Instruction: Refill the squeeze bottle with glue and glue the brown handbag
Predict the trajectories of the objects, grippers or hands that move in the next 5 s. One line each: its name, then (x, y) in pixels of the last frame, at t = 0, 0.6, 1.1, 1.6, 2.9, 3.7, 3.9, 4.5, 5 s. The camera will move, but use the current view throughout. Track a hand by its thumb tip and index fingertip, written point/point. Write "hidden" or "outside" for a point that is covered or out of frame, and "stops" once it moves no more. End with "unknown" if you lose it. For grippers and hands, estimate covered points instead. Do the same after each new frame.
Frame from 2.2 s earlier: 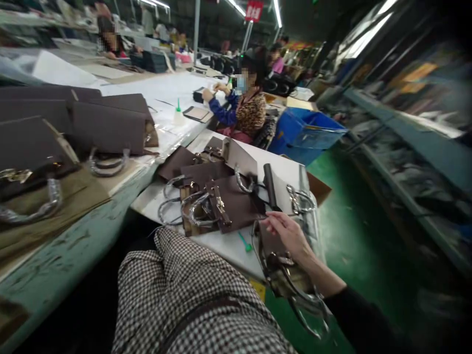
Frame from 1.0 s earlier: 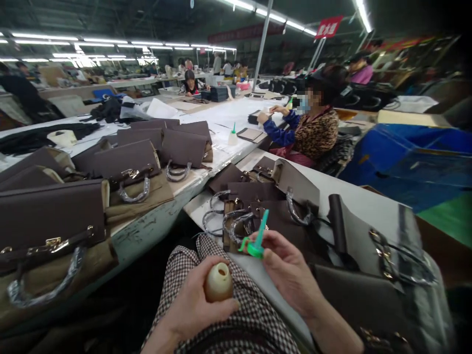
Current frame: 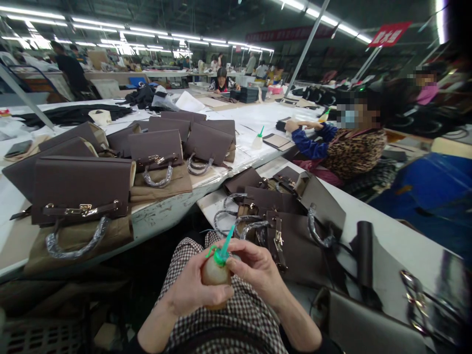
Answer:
translucent glue squeeze bottle: (215, 280) (205, 257) (206, 260) (209, 271) (211, 267) (213, 263) (213, 261) (221, 271) (191, 294)
green nozzle cap: (222, 254) (206, 237) (209, 240) (212, 253) (213, 251) (216, 243) (215, 242) (217, 248) (180, 255)
left hand: (232, 291)/(230, 267) (228, 259)/(216, 245) (230, 267)/(218, 249) (223, 275)/(217, 250) (225, 264)/(214, 247) (233, 264)/(219, 248) (234, 261)/(218, 246) (237, 279)/(224, 249) (180, 312)/(195, 269)
right hand: (228, 263)/(222, 250) (226, 257)/(217, 254) (225, 263)/(212, 260) (227, 265)/(217, 271) (230, 259)/(229, 267) (232, 256)/(231, 263) (233, 253)/(233, 261) (240, 242)/(245, 249) (243, 231)/(239, 226)

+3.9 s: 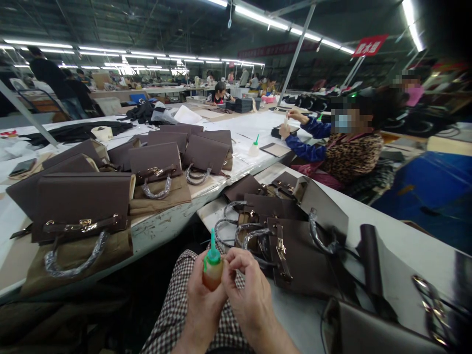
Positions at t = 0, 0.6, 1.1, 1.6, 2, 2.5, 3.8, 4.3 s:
translucent glue squeeze bottle: (212, 273) (220, 283) (188, 309) (180, 312) (172, 304) (160, 305) (149, 337) (173, 272)
green nozzle cap: (213, 253) (213, 259) (175, 268) (177, 271) (168, 264) (155, 268) (164, 287) (181, 252)
left hand: (233, 273)/(217, 257) (236, 291)/(223, 260) (177, 329)/(193, 283) (170, 332)/(190, 284) (165, 321)/(184, 275) (155, 319)/(171, 277) (148, 351)/(182, 322) (189, 267)/(180, 253)
right hand: (231, 264)/(231, 272) (237, 252)/(243, 259) (240, 240)/(235, 235) (210, 249)/(209, 267) (204, 250)/(196, 254) (195, 246)/(197, 253) (157, 314)/(144, 300) (166, 262)/(173, 257)

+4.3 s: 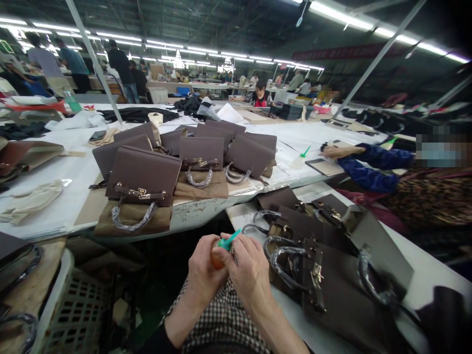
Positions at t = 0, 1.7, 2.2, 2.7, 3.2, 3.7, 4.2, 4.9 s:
translucent glue squeeze bottle: (218, 258) hidden hidden (245, 247) (224, 245) (248, 233) (252, 216) (253, 215)
green nozzle cap: (227, 243) hidden hidden (244, 233) (222, 227) (251, 219) (256, 210) (257, 208)

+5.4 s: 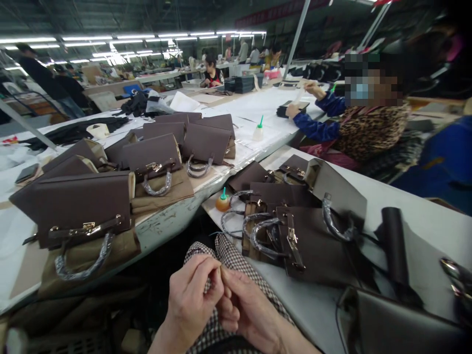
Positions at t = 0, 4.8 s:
translucent glue squeeze bottle: (223, 204) (328, 257)
green nozzle cap: (223, 196) (337, 248)
left hand: (214, 268)/(221, 269) (278, 216)/(279, 210)
right hand: (223, 265)/(226, 293) (333, 279)/(315, 235)

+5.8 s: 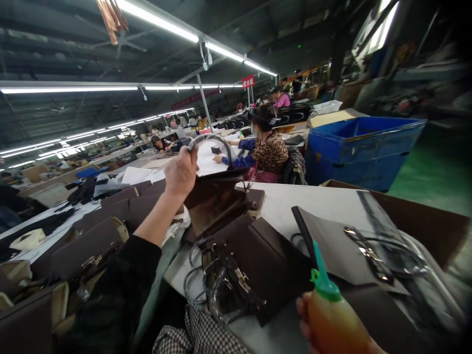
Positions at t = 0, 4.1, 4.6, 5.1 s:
translucent glue squeeze bottle: (336, 325) hidden hidden (191, 350)
green nozzle cap: (324, 283) hidden hidden (175, 329)
brown handbag with olive lining: (215, 200) (151, 314) (109, 341) outside
left hand: (195, 148)/(190, 155) outside (141, 331)/(151, 326) outside/(140, 345)

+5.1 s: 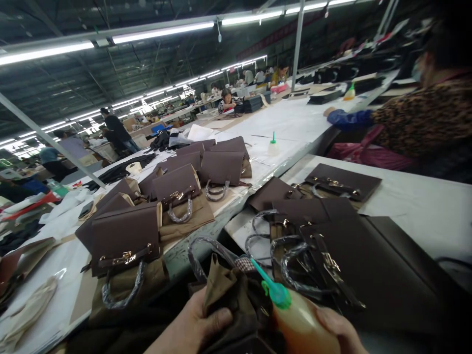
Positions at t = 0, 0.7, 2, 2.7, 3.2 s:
translucent glue squeeze bottle: (304, 325) (330, 343) (293, 339) (277, 318) (277, 302)
green nozzle cap: (277, 291) (279, 308) (260, 302) (245, 283) (250, 259)
brown handbag with olive lining: (232, 315) (241, 328) outside outside (229, 353)
left hand: (235, 320)/(251, 290) (241, 317)/(252, 298) (208, 301)/(210, 298) (236, 333)/(226, 281) (227, 316)/(232, 294)
right hand: (320, 313)/(281, 303) (334, 322)/(297, 322) (305, 338)/(266, 301) (294, 328)/(252, 295) (293, 291)/(246, 274)

